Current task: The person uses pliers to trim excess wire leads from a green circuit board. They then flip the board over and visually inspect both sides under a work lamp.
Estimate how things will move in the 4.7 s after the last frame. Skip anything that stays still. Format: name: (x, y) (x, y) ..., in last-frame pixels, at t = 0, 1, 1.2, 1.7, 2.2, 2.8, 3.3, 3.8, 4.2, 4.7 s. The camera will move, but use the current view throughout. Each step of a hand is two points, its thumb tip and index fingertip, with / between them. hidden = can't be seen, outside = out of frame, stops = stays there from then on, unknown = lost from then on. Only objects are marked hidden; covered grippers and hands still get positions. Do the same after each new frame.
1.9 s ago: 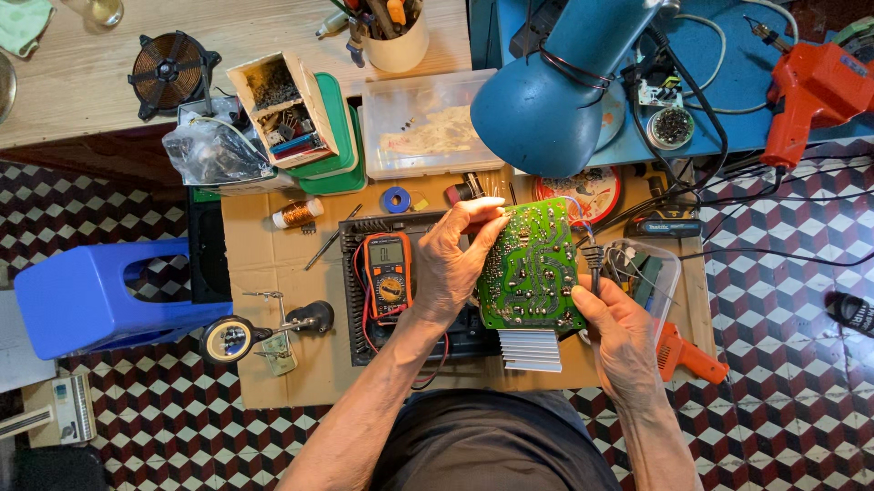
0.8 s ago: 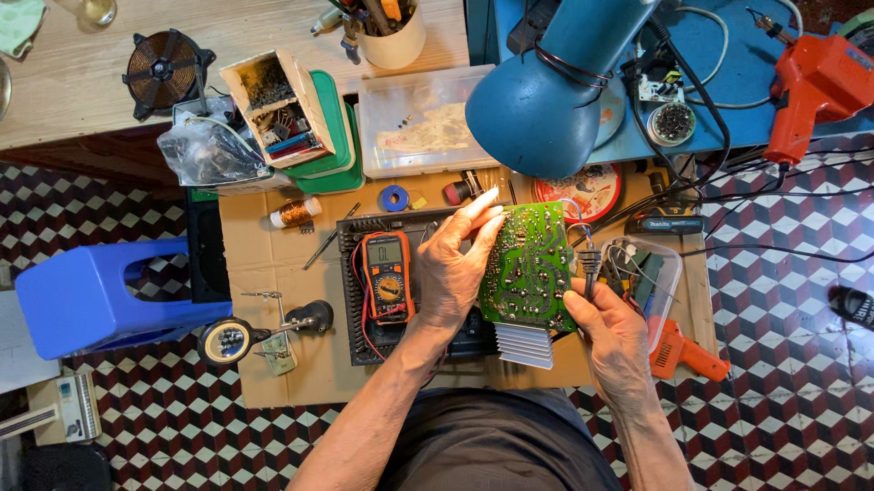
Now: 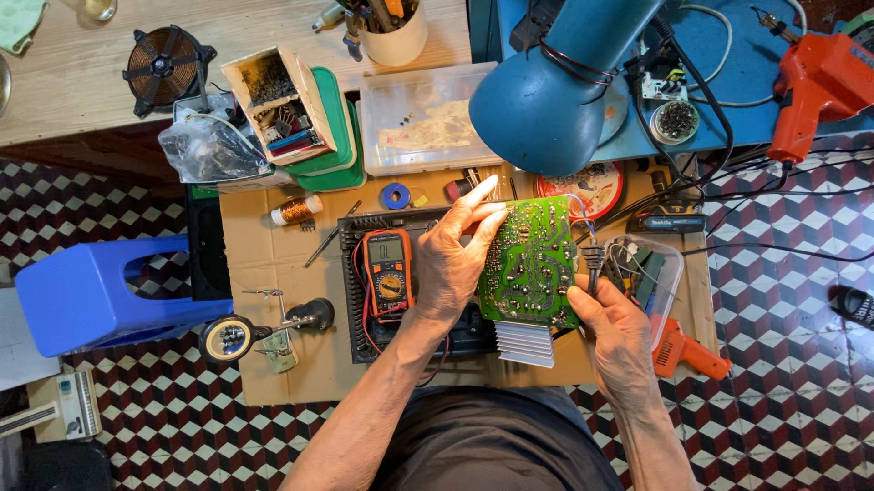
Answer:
right hand: (579, 294)/(568, 278) (577, 295)/(564, 278) (576, 294)/(564, 277) (576, 294)/(563, 277) (576, 295)/(566, 278) (571, 297)/(561, 279) (560, 299)/(555, 281) (566, 293)/(555, 275) (566, 289)/(554, 272) (562, 299)/(558, 278)

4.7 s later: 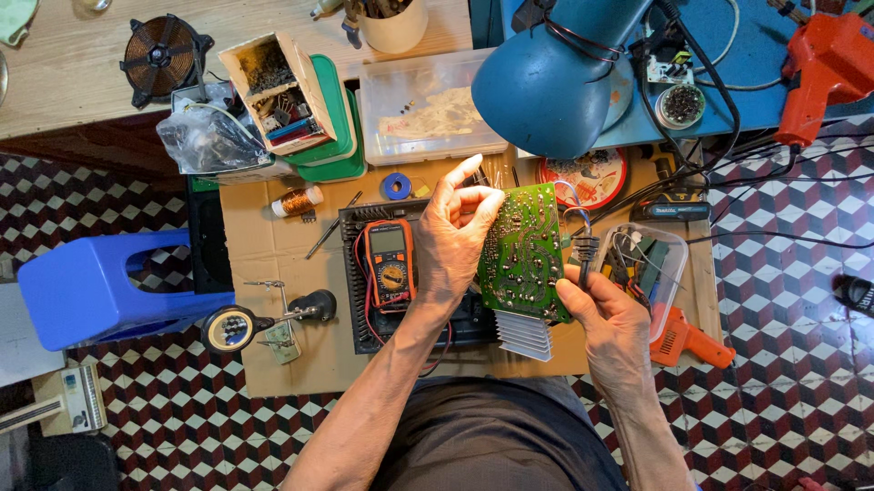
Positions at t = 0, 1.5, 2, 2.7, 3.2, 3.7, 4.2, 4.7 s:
left hand: (499, 200)/(479, 160) (505, 190)/(493, 155) (504, 183)/(500, 155) (503, 188)/(498, 181) stops
right hand: (566, 288)/(562, 268) (582, 278)/(569, 261) (585, 262)/(568, 247) (577, 267)/(564, 251) (555, 276)/(552, 257) (551, 278)/(548, 258) stops

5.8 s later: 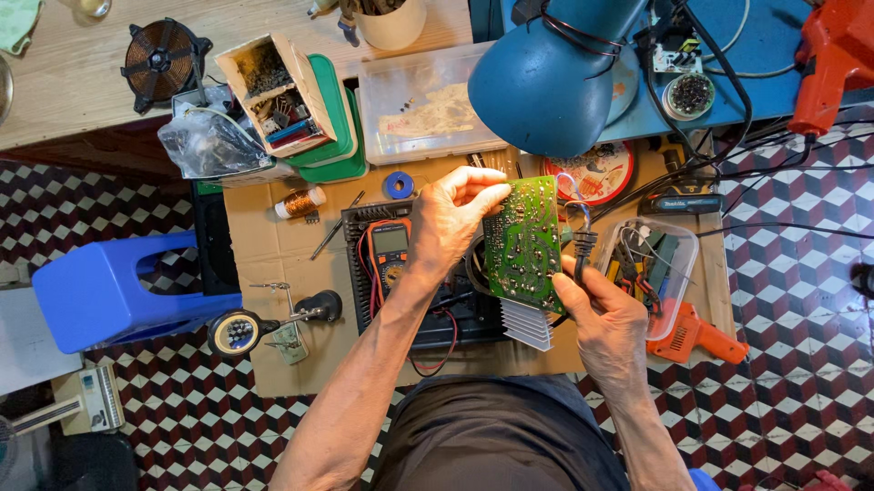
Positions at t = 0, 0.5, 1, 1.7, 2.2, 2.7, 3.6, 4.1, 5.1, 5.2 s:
green circuit board with heatsink: (523, 251) (538, 253) (540, 248) (536, 247) (534, 253) (537, 260) (537, 274) (536, 278) (523, 275) (523, 275)
left hand: (503, 190)/(502, 178) (516, 190)/(514, 182) (521, 193)/(520, 183) (513, 189)/(514, 180) (510, 194)/(510, 184) (516, 206)/(504, 181) (517, 231)/(524, 212) (515, 232)/(522, 214) (509, 222)/(510, 197) (511, 227)/(509, 193)
right hand: (562, 284)/(563, 261) (583, 290)/(579, 266) (586, 288)/(584, 265) (575, 290)/(577, 264) (573, 294)/(575, 268) (587, 298)/(588, 274) (593, 310)/(590, 290) (591, 313)/(588, 291) (581, 295)/(564, 273) (581, 296)/(564, 274)

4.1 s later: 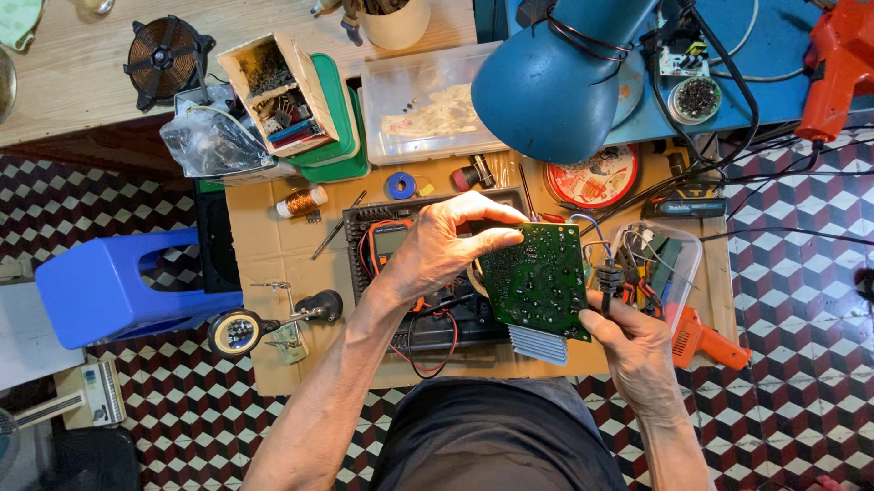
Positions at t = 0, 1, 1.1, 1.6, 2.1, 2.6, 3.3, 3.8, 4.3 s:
green circuit board with heatsink: (537, 285) (524, 282) (524, 282) (525, 282) (530, 278) (536, 274) (543, 259) (585, 274) (590, 265)
left hand: (516, 241)/(523, 222) (510, 230)/(511, 204) (512, 235)/(511, 200) (506, 224)/(503, 208) (475, 226)/(483, 217) (502, 240)/(506, 229) (525, 249)/(527, 229) (517, 216)/(524, 204) (537, 198)/(537, 184)
right hand: (592, 320)/(589, 297) (582, 303)/(565, 280) (582, 303)/(565, 280) (580, 303)/(566, 280) (592, 295)/(582, 279) (588, 280)/(594, 250) (507, 287)/(572, 208) (636, 266)/(594, 244) (646, 249)/(612, 228)

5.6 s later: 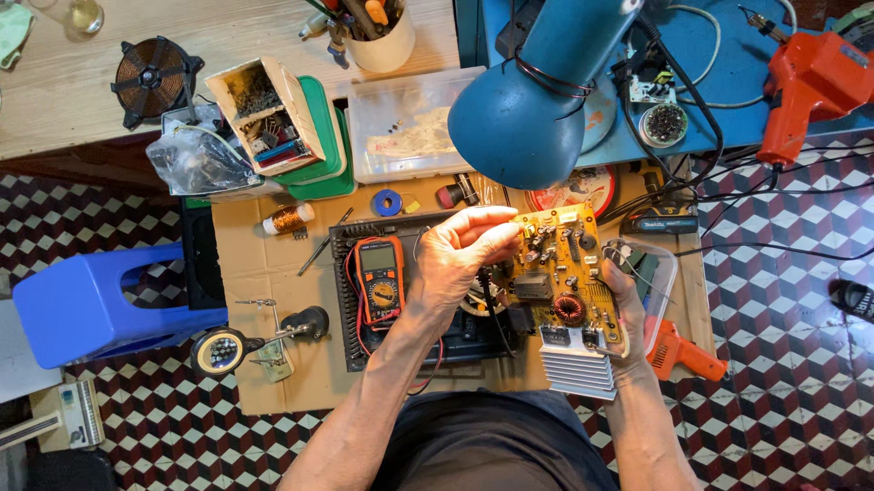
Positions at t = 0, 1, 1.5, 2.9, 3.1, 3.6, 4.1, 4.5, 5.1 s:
green circuit board with heatsink: (564, 285) (572, 299) (570, 303) (553, 310) (552, 311) (550, 312) (546, 313) (545, 314) (555, 312)
left hand: (507, 230)/(513, 214) (528, 237)/(530, 226) (527, 239)/(531, 226) (509, 248)/(512, 239) (504, 249)/(509, 239) (501, 249)/(509, 236) (498, 249)/(499, 241) (494, 254)/(496, 244) (521, 246)/(522, 237)
right hand: (610, 267)/(570, 252) (608, 280)/(566, 269) (603, 286)/(566, 274) (589, 292)/(546, 280) (583, 294)/(542, 281) (579, 294)/(527, 277) (581, 294)/(546, 284) (578, 300)/(542, 286) (588, 315)/(543, 275)

